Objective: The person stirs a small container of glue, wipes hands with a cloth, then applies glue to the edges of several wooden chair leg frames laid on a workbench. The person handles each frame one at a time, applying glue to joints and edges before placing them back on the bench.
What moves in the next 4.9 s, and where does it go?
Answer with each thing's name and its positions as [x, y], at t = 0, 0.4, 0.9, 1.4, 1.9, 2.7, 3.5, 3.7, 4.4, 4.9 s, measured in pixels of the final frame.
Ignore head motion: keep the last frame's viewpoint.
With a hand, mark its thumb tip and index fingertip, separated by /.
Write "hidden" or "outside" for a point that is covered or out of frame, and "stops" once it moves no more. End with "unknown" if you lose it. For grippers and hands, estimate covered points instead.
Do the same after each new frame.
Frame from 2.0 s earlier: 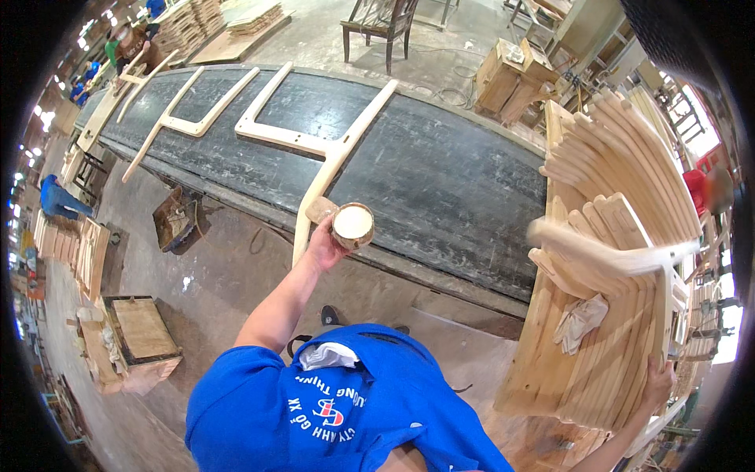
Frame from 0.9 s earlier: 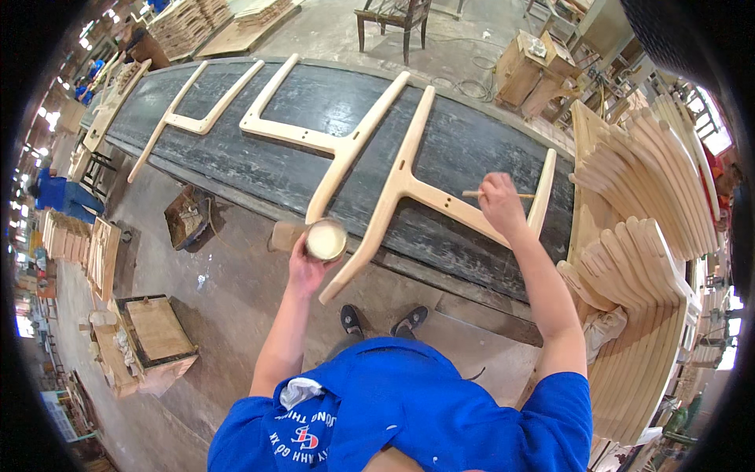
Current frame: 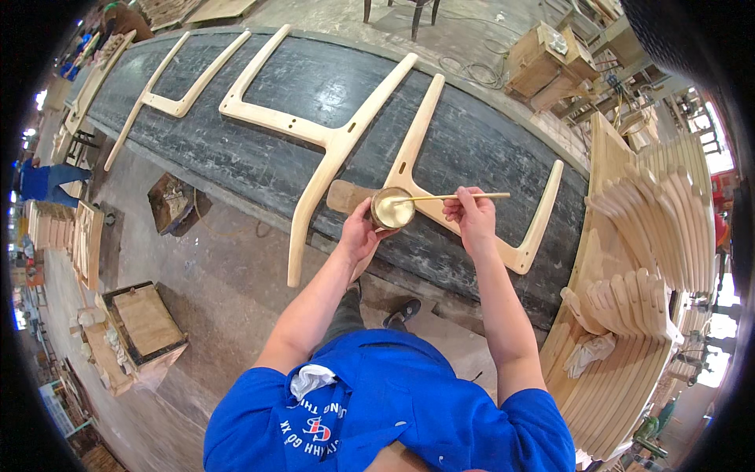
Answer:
small round glue cup: [393, 209] [397, 176] [351, 194] [334, 209] [349, 209] [394, 199] [384, 208] [370, 216] [374, 223] [394, 219]
thin wooden glue stick: [454, 197] [443, 187] [430, 155] [400, 157] [410, 147] [450, 186] [473, 193] [457, 195] [446, 193] [477, 190]
left hand: [364, 199]/[384, 197] [370, 167]/[390, 165] [330, 188]/[348, 183] [314, 205]/[332, 199] [326, 204]/[345, 199] [372, 193]/[389, 189] [363, 202]/[380, 199] [349, 213]/[366, 206] [355, 219]/[371, 213] [376, 217]/[390, 211]
right hand: [456, 188]/[453, 192] [452, 180]/[448, 187] [423, 152]/[430, 156] [396, 153]/[407, 155] [399, 148]/[410, 150] [452, 180]/[450, 184] [466, 188]/[470, 196] [448, 194]/[456, 198] [441, 194]/[444, 194] [474, 193]/[472, 192]

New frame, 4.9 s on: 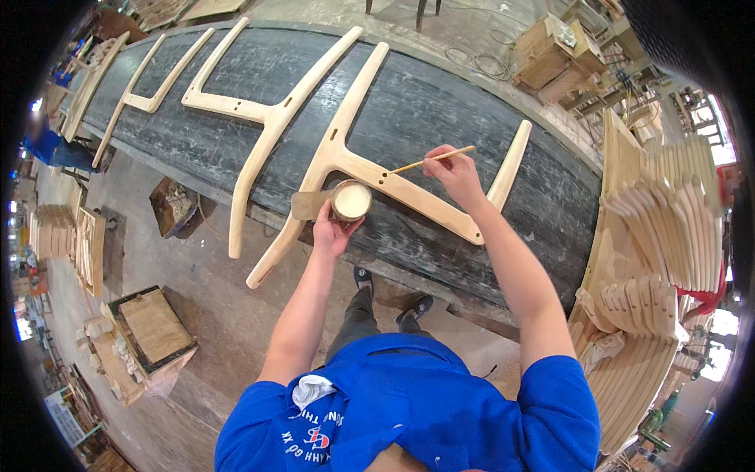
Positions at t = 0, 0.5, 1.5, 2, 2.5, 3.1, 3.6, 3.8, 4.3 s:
small round glue cup: [350, 201] [434, 209] [410, 226] [397, 230] [400, 232] [403, 222] [435, 216] [453, 224] [442, 272]
thin wooden glue stick: [431, 160] [499, 212] [504, 229] [502, 218] [496, 213] [521, 217] [668, 247] [711, 244] [707, 249]
wooden chair leg frame: hidden hidden hidden hidden hidden hidden [721, 272] [721, 272] [713, 246]
left hand: [330, 200]/[346, 192] [411, 201]/[428, 197] [393, 220]/[408, 214] [381, 227]/[396, 219] [383, 226]/[399, 218] [386, 216]/[402, 210] [425, 211]/[442, 205] [440, 221]/[457, 212] [436, 264]/[453, 249]
right hand: [427, 164]/[426, 163] [504, 207]/[501, 209] [500, 228]/[504, 230] [497, 218]/[503, 221] [492, 216]/[496, 215] [517, 219]/[518, 219] [685, 245]/[684, 241] [722, 239]/[711, 238] [728, 260]/[725, 256]

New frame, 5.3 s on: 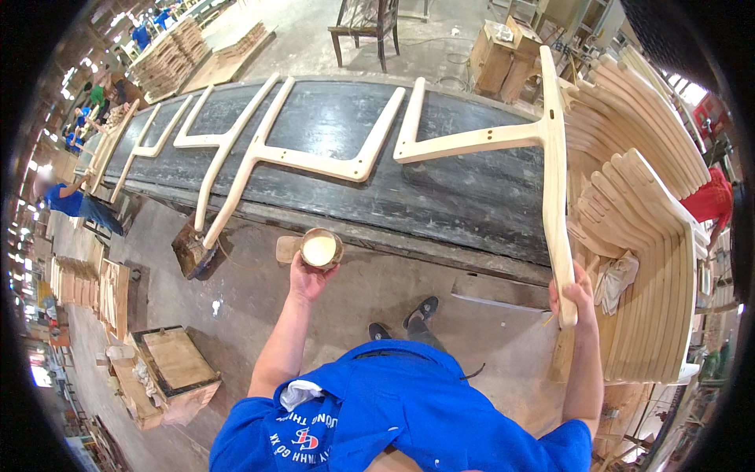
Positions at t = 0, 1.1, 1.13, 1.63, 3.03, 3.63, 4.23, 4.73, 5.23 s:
small round glue cup: [320, 249] [405, 195] [405, 194] [394, 184] [348, 212] [348, 214] [428, 187] [465, 187] [438, 201]
thin wooden glue stick: hidden [443, 162] [440, 160] [442, 163] [421, 148] [418, 154] [463, 163] [504, 188] [508, 180]
wooden chair leg frame: [478, 140] [459, 192] stops
left hand: [302, 246]/[321, 238] [386, 190]/[401, 188] [385, 189]/[400, 187] [374, 180]/[389, 178] [332, 212]/[345, 205] [334, 213]/[347, 206] [408, 183]/[419, 181] [448, 182]/[460, 180] [423, 197]/[434, 193]
right hand: [568, 286]/[557, 265] [437, 161]/[441, 162] [434, 160]/[438, 161] [448, 159]/[447, 158] [416, 149]/[422, 150] [420, 155]/[418, 155] [458, 161]/[459, 166] [511, 183]/[510, 188] [504, 178]/[509, 182]

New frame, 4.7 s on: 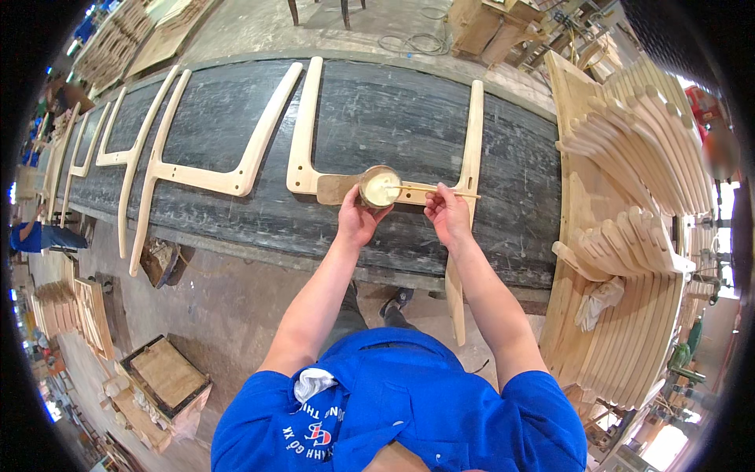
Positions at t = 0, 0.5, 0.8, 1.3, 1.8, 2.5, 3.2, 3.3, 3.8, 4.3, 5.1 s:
small round glue cup: [380, 188] [348, 205] [335, 217] [339, 220] [342, 223] [431, 199] [438, 185] [426, 189] [395, 215] [394, 216] [400, 222]
thin wooden glue stick: [433, 190] [437, 180] [423, 185] [422, 176] [435, 177] [489, 191] [513, 179] [514, 175] [479, 179] [481, 171] [499, 176]
left hand: [356, 185]/[374, 177] [327, 204]/[344, 194] [315, 217]/[331, 207] unknown
right hand: [442, 183]/[441, 188] [431, 179]/[439, 182] [417, 185]/[425, 186] [416, 178]/[424, 178] [434, 181]/[432, 181] [491, 185]/[487, 189] [517, 172]/[514, 180] [511, 169]/[511, 176] [475, 178]/[480, 178] [473, 170]/[479, 173] [499, 179]/[498, 179]

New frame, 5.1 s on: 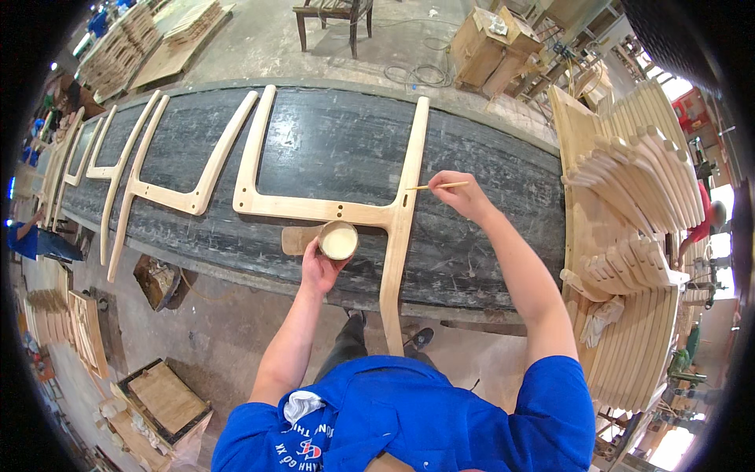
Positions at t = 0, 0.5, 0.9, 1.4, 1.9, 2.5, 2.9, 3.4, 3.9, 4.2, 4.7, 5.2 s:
small round glue cup: [339, 241] [367, 275] [409, 311] [389, 312] [340, 354] [401, 310] [434, 274] [435, 257] [434, 234] [413, 239] [389, 275] [395, 275]
thin wooden glue stick: [438, 186] hidden hidden hidden [581, 279] [532, 245] [541, 242] [486, 234] [478, 230] [481, 204] [439, 215] [437, 205]
wooden chair leg frame: hidden [678, 332] [681, 300] [667, 312] [554, 283] [504, 250] [484, 250] stops
left hand: [318, 236]/[336, 226] [354, 275]/[371, 264] [392, 304]/[407, 292] [370, 311]/[382, 298] [324, 350]/[335, 337] [384, 311]/[395, 292] [407, 276]/[423, 264] [408, 255]/[424, 247] [407, 232]/[422, 225] [389, 238]/[404, 229] [365, 274]/[381, 263] [372, 274]/[390, 264]
right hand: [438, 190]/[437, 189] [690, 271]/[692, 265] [667, 325]/[673, 323] [659, 343]/[675, 339] [549, 298]/[566, 281] [508, 258]/[519, 246] [532, 247]/[527, 248] [480, 230]/[479, 234] [481, 221]/[480, 229] [477, 200]/[478, 204] [436, 217]/[441, 215] [430, 212]/[439, 210]

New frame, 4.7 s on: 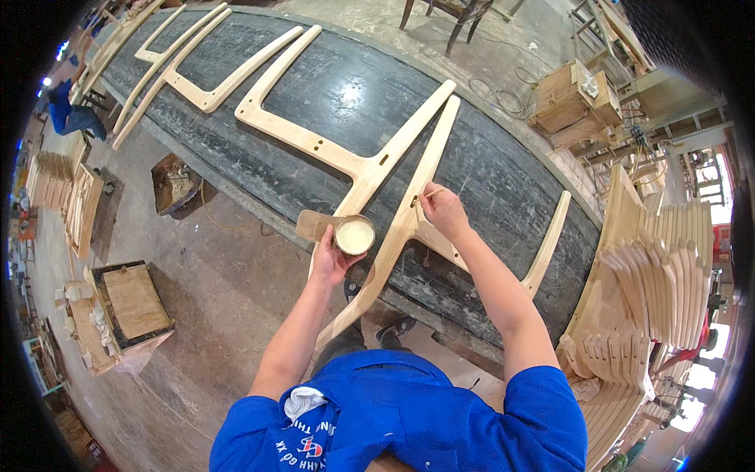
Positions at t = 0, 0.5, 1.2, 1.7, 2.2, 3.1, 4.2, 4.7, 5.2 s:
small round glue cup: [354, 236] [359, 239] [406, 231] [433, 238] [415, 248] [399, 263] [494, 283] [504, 288] [468, 290]
thin wooden glue stick: [427, 196] [429, 185] [465, 226] [490, 251] [498, 248] [476, 241] [548, 302] [562, 306] [539, 296]
left hand: [330, 224]/[352, 222] [336, 227]/[360, 226] [381, 220]/[400, 217] [409, 228]/[427, 225] [394, 238]/[412, 234] [377, 254]/[396, 249] [479, 273]/[489, 270] [490, 279]/[500, 276] [453, 284]/[466, 280]
right hand: [422, 196]/[429, 198] [420, 189]/[429, 192] [456, 225]/[457, 225] [493, 247]/[491, 247] [491, 244]/[493, 249] [468, 243]/[474, 242] [551, 298]/[548, 299] [565, 302]/[561, 305] [536, 294]/[538, 296]

